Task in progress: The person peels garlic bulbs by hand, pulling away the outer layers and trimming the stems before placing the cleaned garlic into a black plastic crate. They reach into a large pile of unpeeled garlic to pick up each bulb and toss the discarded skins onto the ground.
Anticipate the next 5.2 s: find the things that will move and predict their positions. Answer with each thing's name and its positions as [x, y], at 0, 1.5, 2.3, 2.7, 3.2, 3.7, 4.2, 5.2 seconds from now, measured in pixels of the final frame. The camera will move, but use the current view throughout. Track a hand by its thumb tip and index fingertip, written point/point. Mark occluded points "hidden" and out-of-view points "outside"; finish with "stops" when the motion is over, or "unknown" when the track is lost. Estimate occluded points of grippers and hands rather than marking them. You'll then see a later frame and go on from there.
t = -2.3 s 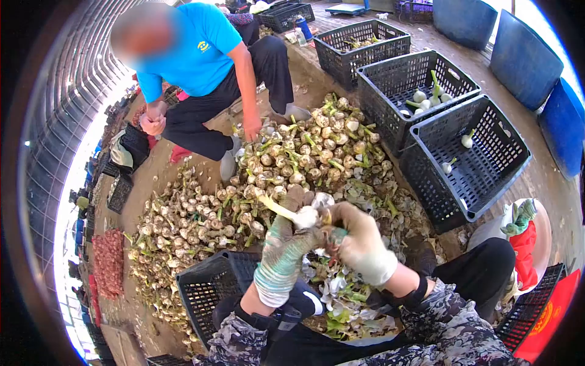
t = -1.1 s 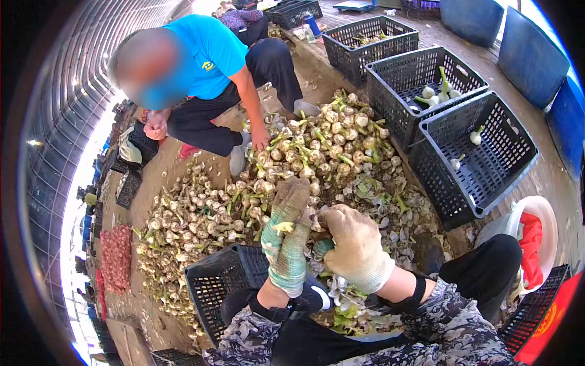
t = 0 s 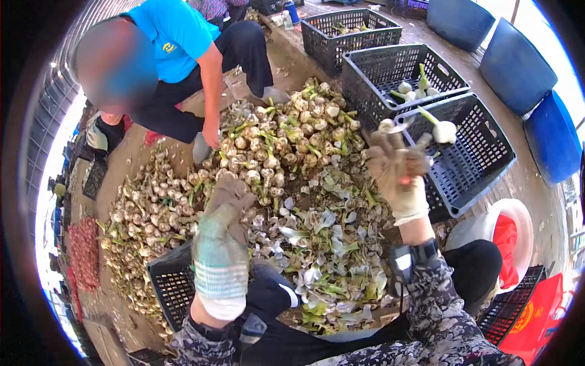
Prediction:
white garlic bulb with green stem: [444, 132] [469, 173] stops
large garlic bulb with stem: hidden [270, 218] [283, 216] [271, 206] [333, 240] [333, 241] [346, 233] [344, 229]
small knife with red handle: [407, 169] [316, 226] [324, 226] [315, 219] [358, 259] [357, 252] [368, 249] [352, 229]
left hand: [228, 201]/[233, 179] [293, 238]/[254, 188] [311, 240]/[271, 187] [287, 228]/[268, 182] [352, 266]/[344, 237] [343, 266]/[346, 247] [350, 260]/[358, 234] [350, 235]/[355, 217]
right hand: [397, 148]/[382, 136] [304, 205]/[299, 195] [306, 207]/[296, 182] [304, 207]/[295, 192] [348, 246]/[329, 207] [337, 256]/[324, 233] [358, 238]/[340, 231] [360, 227]/[346, 220]

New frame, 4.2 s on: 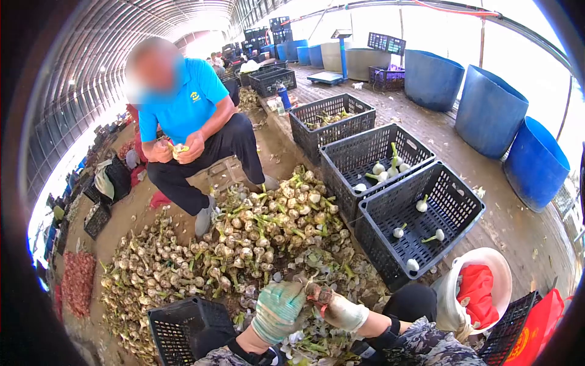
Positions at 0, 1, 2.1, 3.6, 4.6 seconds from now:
large garlic bulb with stem: [303, 293] [307, 292] [291, 284] [283, 280] [277, 289]
small knife with red handle: [322, 305] [319, 293] [305, 292] [306, 298] [311, 288]
left hand: [305, 310]/[306, 292] [305, 294]/[306, 281] [301, 299]/[285, 263] [286, 286]/[274, 263] [286, 299]/[283, 274]
right hand: [312, 297]/[301, 292] [325, 292]/[314, 287] [296, 275]/[298, 269] [295, 281]/[298, 273] [325, 289]/[317, 281]

